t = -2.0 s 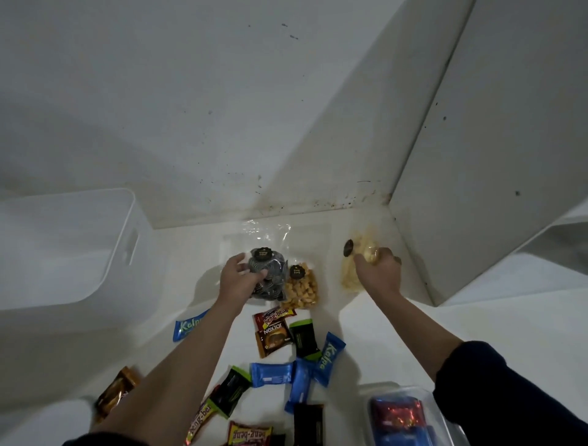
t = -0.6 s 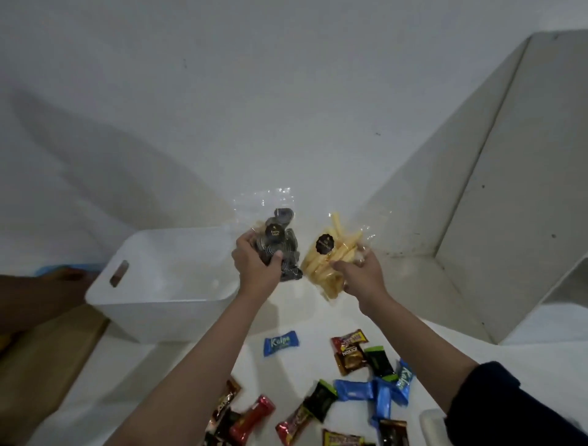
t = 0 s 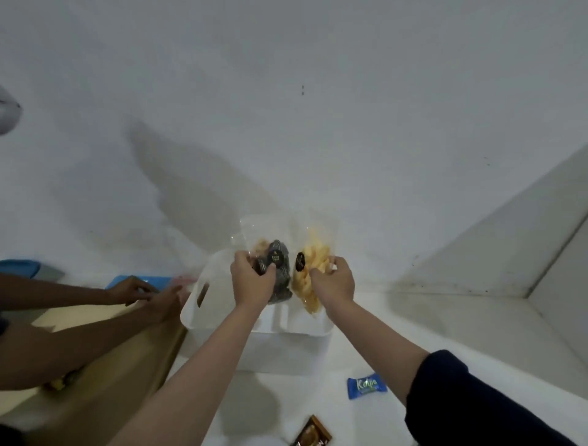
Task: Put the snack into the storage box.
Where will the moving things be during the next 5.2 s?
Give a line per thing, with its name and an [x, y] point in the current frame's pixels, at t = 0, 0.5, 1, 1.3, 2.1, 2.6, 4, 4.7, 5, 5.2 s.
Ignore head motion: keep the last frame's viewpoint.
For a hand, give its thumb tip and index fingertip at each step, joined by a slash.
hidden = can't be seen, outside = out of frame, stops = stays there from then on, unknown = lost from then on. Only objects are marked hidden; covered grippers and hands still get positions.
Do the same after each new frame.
clear bag of yellow snack sticks: [313, 269] [304, 283] [313, 285] [317, 280] [316, 289] stops
clear bag of dark snacks: [276, 267] [282, 292] [290, 299] [295, 304] [297, 299] stops
clear bag of orange snacks: [260, 249] [272, 276] [284, 284] [290, 288] [306, 314] [323, 341] hidden hidden hidden hidden
clear tub of light blue packets: hidden hidden hidden hidden outside outside outside outside outside [428, 415]
left hand: [274, 265]/[256, 258] [288, 294]/[273, 282] [294, 304]/[295, 299] [306, 312]/[289, 295] [318, 314]/[303, 297] outside/[494, 434] outside outside outside outside
right hand: [313, 268]/[323, 258] [295, 290]/[307, 285] [296, 303]/[299, 303] [299, 290]/[299, 293] [341, 316]/[344, 316] outside outside outside outside outside

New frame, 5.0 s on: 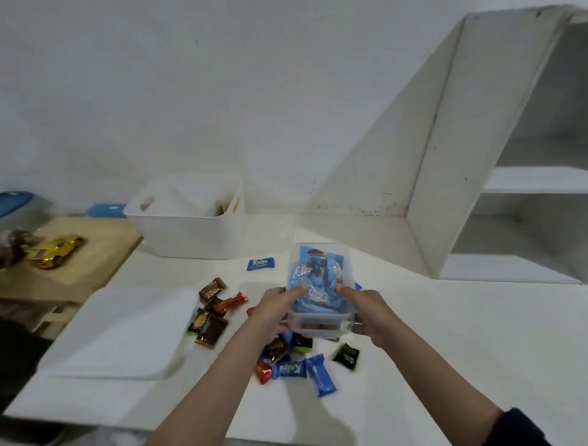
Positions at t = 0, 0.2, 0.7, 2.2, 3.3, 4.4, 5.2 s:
clear tub of light blue packets: [320, 280] [264, 254] [175, 190] [183, 219] [175, 213] stops
clear tub of red and blue packets: [320, 325] [254, 293] [165, 218] hidden hidden hidden hidden
handful of red and dark snack packets: [210, 320] [210, 320] [210, 320] hidden [207, 320] [215, 267] [206, 206]
handful of brown and mixed snack packets: [285, 346] [285, 346] hidden hidden [290, 329] [263, 249] [207, 210]
left hand: [309, 284]/[302, 292] [241, 251]/[237, 261] [146, 182]/[142, 192] [170, 210]/[165, 202] [241, 371]/[211, 310] [218, 259]/[215, 258] [195, 208]/[196, 209]
right hand: [335, 285]/[335, 294] [262, 250]/[270, 262] [167, 181]/[177, 191] [178, 214]/[182, 213] [264, 349]/[301, 310] [264, 258]/[263, 243] [203, 209]/[200, 210]

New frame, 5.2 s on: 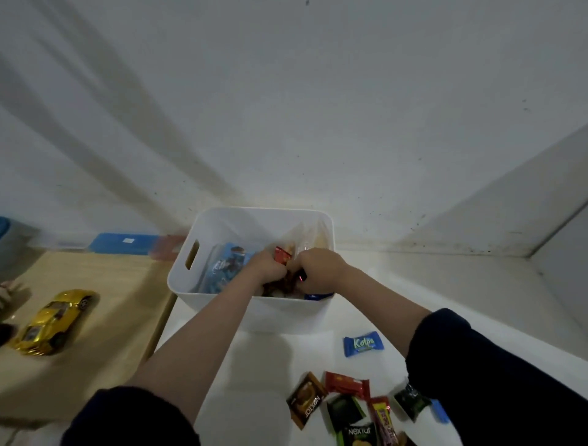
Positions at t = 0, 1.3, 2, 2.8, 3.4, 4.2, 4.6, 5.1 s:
handful of brown and red-yellow snack packets: [308, 399] [325, 408] [381, 404] [385, 409] [322, 288] hidden hidden hidden
handful of blue wafer packets: hidden [491, 422] [449, 397] [446, 387] [404, 291] [300, 288] stops
left hand: [280, 273]/[281, 274] outside/[330, 396] [394, 426]/[385, 417] [388, 421]/[387, 410] [312, 298]/[312, 289] [274, 276]/[261, 253] [394, 430]/[351, 377] [404, 415]/[372, 365]
right hand: [300, 282]/[292, 280] outside/[498, 397] [450, 426]/[459, 410] [450, 405]/[450, 384] [399, 292]/[407, 283] [307, 251]/[321, 232] [396, 364]/[407, 321] [420, 424]/[416, 347]

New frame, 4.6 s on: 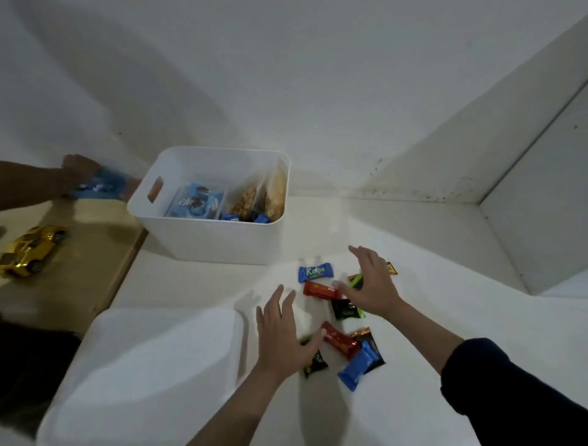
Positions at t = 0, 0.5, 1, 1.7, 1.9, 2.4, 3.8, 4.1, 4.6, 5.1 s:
white box lid: [142, 372] [142, 372] [142, 372] [142, 372] [142, 372] [142, 372] [142, 372] [142, 372] [142, 372] [150, 389]
handful of red, blue and green packets: [321, 290] [322, 298] [322, 306] [319, 324] [316, 321] [222, 178] hidden hidden hidden hidden
handful of blue and brown packets: [361, 360] [368, 350] [367, 326] [376, 312] [377, 297] [277, 171] hidden hidden hidden hidden
black and green snack packet: [347, 309] [347, 309] [347, 309] [347, 309] [347, 309] [347, 309] [326, 284] [262, 199] hidden hidden
left hand: [324, 329]/[295, 294] [344, 328]/[321, 290] [332, 317]/[319, 299] [326, 331]/[317, 323] [321, 323]/[316, 320] [222, 174]/[216, 180] [220, 209]/[213, 207] [219, 208]/[207, 195] [199, 249]/[187, 224] [94, 383]/[60, 382]
right hand: [331, 279]/[350, 249] [354, 333]/[360, 275] [360, 345]/[354, 294] [376, 322]/[371, 311] [371, 303]/[372, 296] [273, 182]/[279, 173] [324, 298]/[322, 277] [261, 210]/[263, 192] [250, 268]/[258, 246] [214, 382]/[245, 349]

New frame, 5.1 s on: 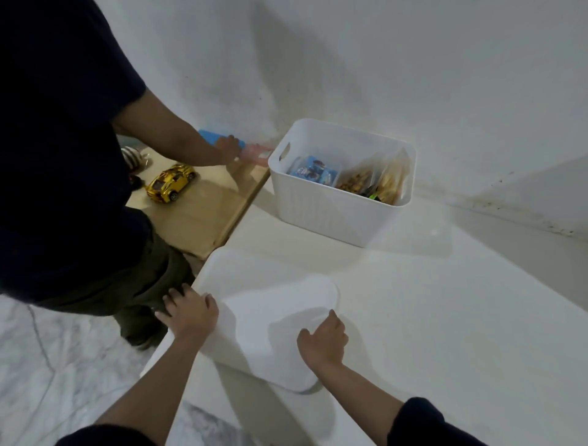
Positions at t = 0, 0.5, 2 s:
white box lid: [265, 315] [300, 303] [349, 152]
left hand: [208, 298]/[184, 289] [228, 277]/[220, 272] [313, 156]/[289, 137]
right hand: [307, 330]/[335, 312] [342, 321]/[368, 301] [386, 174]/[397, 170]

